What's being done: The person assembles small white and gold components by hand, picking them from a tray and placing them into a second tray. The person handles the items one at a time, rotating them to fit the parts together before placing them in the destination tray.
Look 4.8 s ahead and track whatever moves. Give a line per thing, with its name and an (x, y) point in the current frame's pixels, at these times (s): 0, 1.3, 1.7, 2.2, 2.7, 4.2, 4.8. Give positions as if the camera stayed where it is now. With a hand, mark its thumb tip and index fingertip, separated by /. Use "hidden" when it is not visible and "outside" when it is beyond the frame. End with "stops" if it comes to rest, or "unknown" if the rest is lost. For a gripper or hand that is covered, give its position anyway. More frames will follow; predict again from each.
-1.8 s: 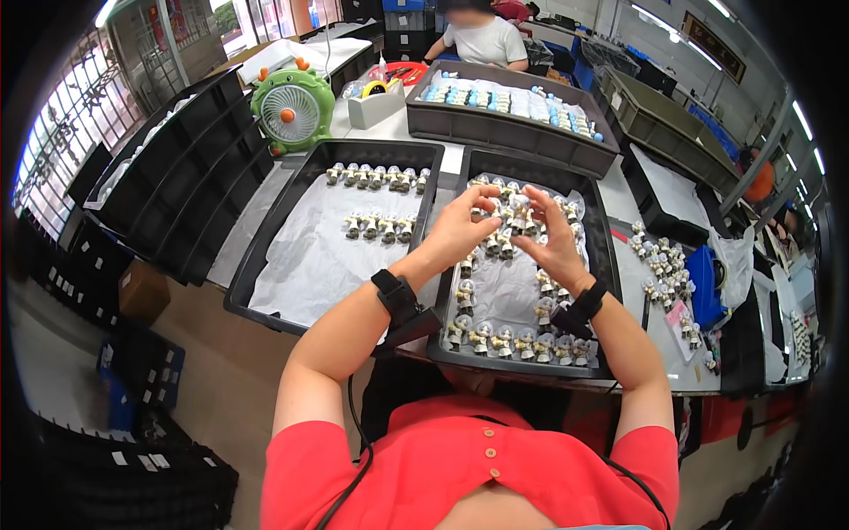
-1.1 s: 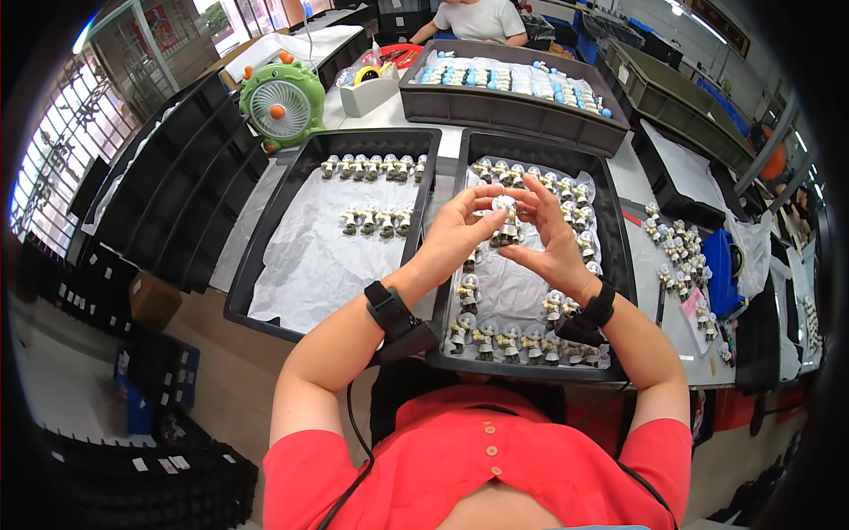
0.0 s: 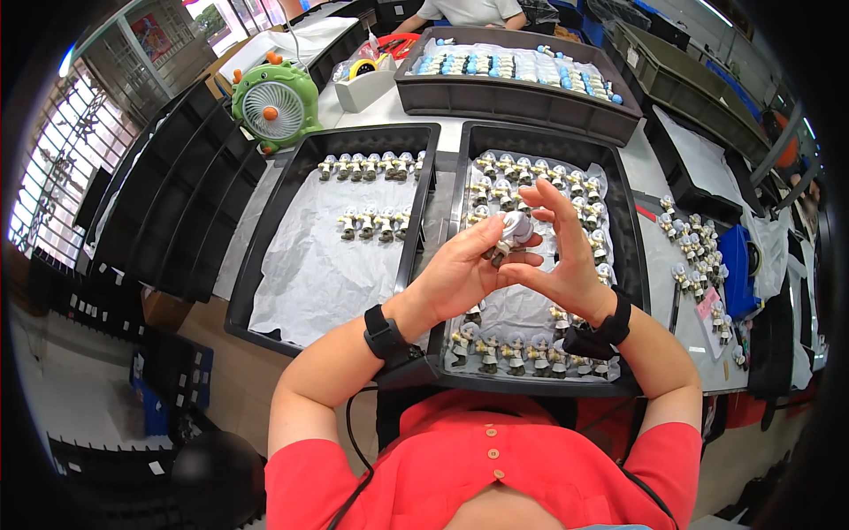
white and gold helmeted figurine: (511, 237) (502, 231) (501, 229) (417, 155) (335, 218) (329, 222) (329, 222)
left hand: (489, 214)/(525, 219) (491, 216)/(518, 195) (491, 215)/(517, 195) (425, 155)/(427, 129) (336, 217)/(335, 202) (520, 239)/(506, 200) (489, 217)/(492, 201)
right hand: (506, 271)/(539, 180) (503, 264)/(525, 185) (506, 262)/(514, 199) (522, 239)/(526, 195) (535, 225)/(534, 191) (509, 247)/(519, 199) (519, 237)/(520, 211)

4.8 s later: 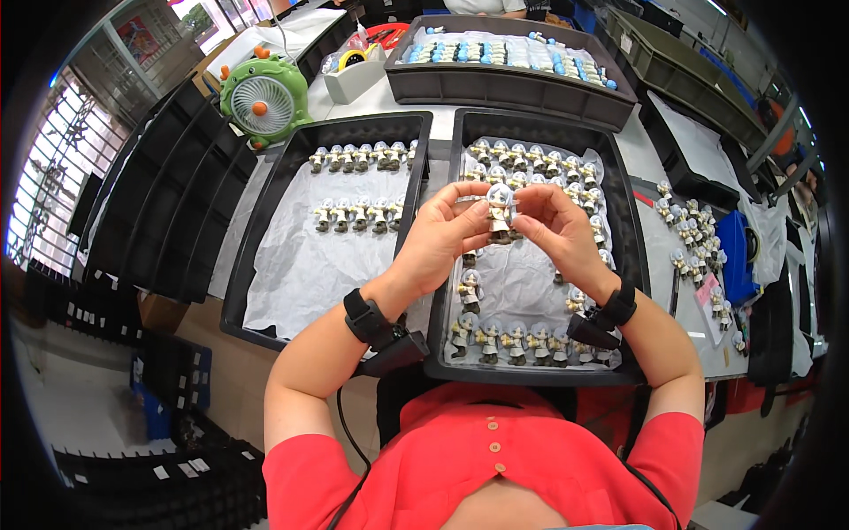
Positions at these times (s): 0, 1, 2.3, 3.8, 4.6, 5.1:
white and gold helmeted figurine: (500, 213) (490, 214) (485, 210) (305, 205) hidden hidden
left hand: (486, 204)/(488, 188) (475, 193)/(492, 180) (463, 186)/(486, 172) (310, 205)/(303, 193) (319, 202)/(318, 191) (328, 208)/(323, 195)
right hand: (517, 224)/(517, 198) (506, 236)/(493, 243) (508, 239)/(509, 228) (518, 229)/(512, 225) stops

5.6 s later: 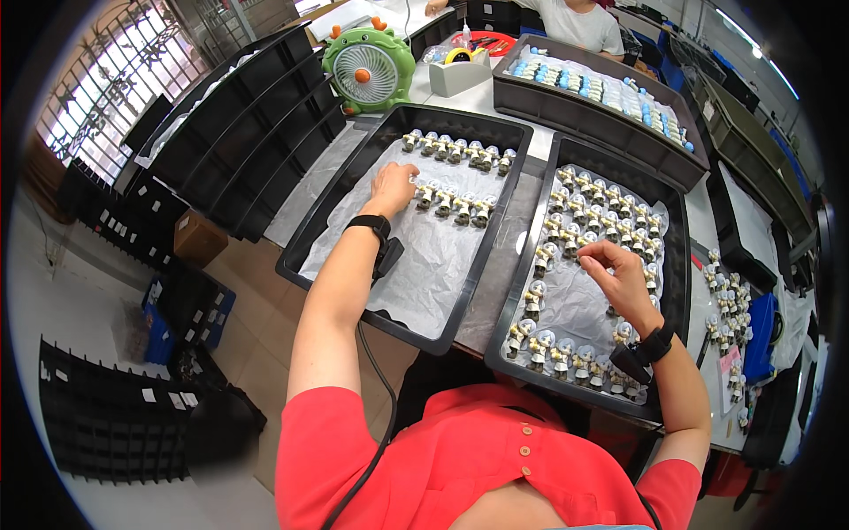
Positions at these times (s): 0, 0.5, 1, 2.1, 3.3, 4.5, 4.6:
white and gold helmeted figurine: hidden hidden hidden (609, 294) (588, 246) stops
left hand: (409, 186)/(412, 173) (407, 185)/(417, 173) (388, 191)/(385, 177) (521, 161)/(527, 148) (584, 232)/(586, 217) (584, 237)/(599, 230) (585, 236)/(600, 229)
right hand: (585, 260)/(582, 255) (585, 262)/(581, 256) (584, 263)/(581, 256) (604, 308)/(605, 280) (574, 282)/(605, 207) (572, 285)/(608, 213) (573, 284)/(610, 212)

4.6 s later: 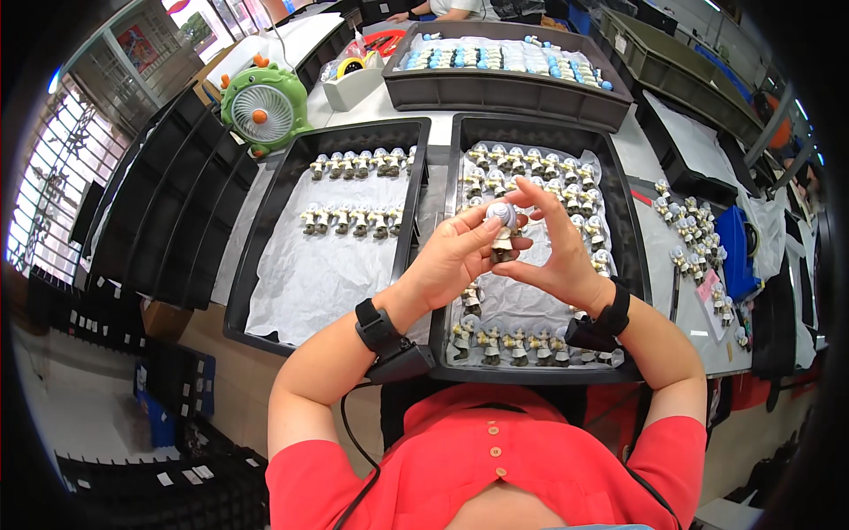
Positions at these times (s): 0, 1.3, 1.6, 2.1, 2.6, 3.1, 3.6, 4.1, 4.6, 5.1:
white and gold helmeted figurine: (501, 232) (501, 229) (501, 226) (507, 212) (465, 183) hidden hidden hidden hidden hidden
left hand: (496, 217)/(516, 202) (485, 211)/(516, 211) (482, 207)/(515, 205) (487, 210)/(503, 190) (459, 184)/(458, 164) (297, 199)/(296, 182) (302, 208)/(301, 203) (305, 213)/(307, 201) (315, 222)/(312, 212) (315, 213)/(308, 199)
right hand: (501, 268)/(515, 184) (503, 267)/(508, 198) (505, 261)/(512, 194) (519, 231)/(514, 189) (518, 236)/(508, 213) (512, 241)/(505, 233) (516, 241)/(512, 238) (524, 229)/(519, 224) stops

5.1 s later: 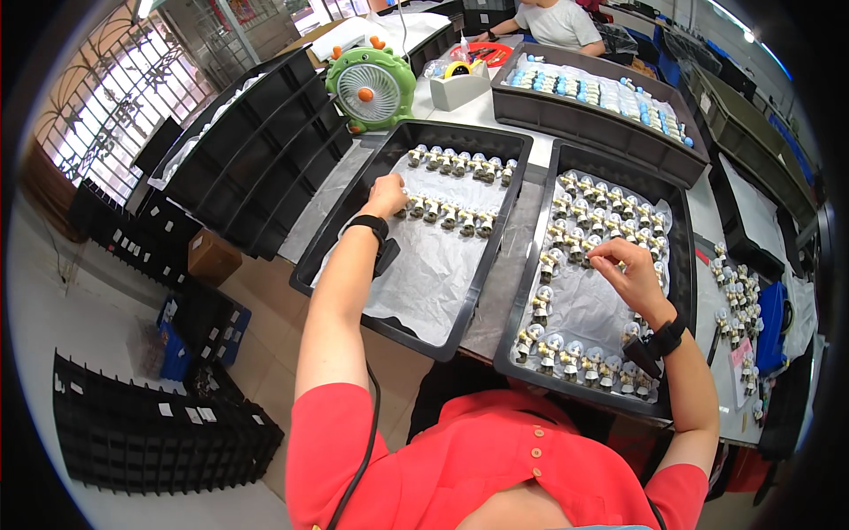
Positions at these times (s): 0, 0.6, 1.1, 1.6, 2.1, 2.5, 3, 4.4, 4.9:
left hand: (403, 197)/(399, 183) (285, 368)/(281, 364) (385, 433)/(385, 434) (389, 427)/(391, 430) (392, 424)/(394, 428) (392, 425)/(395, 432) (388, 430)/(392, 438) (584, 246)/(592, 222) (578, 247)/(583, 225)
right hand: (596, 259)/(594, 256) (586, 272)/(584, 267) (583, 280)/(579, 275) (585, 277)/(583, 272) (583, 280)/(582, 276) (585, 279)/(583, 275) (594, 268)/(593, 263) (583, 264)/(602, 233) (571, 292)/(591, 225)

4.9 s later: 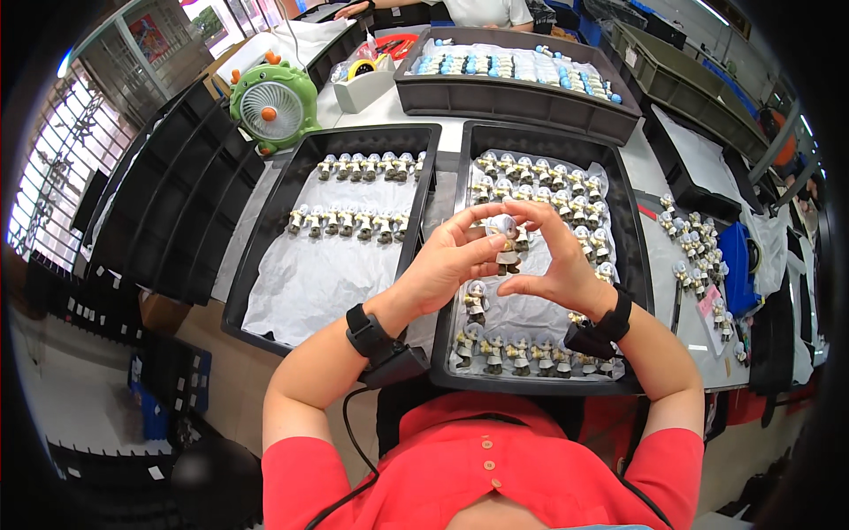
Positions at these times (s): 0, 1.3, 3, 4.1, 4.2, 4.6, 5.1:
white and gold helmeted figurine: (505, 242) (499, 241) (387, 296) stops
left hand: (499, 237)/(503, 209) (488, 221)/(516, 221) (404, 294)/(397, 282) (377, 265)/(368, 254) (379, 267)/(372, 258) (391, 252)/(388, 243) (393, 175)/(405, 170)
right hand: (501, 286)/(509, 210) (499, 284)/(518, 196) (517, 256)/(508, 231) (523, 251)/(518, 240) (525, 249)/(521, 237) (531, 248)/(525, 235) (545, 240)/(542, 229)

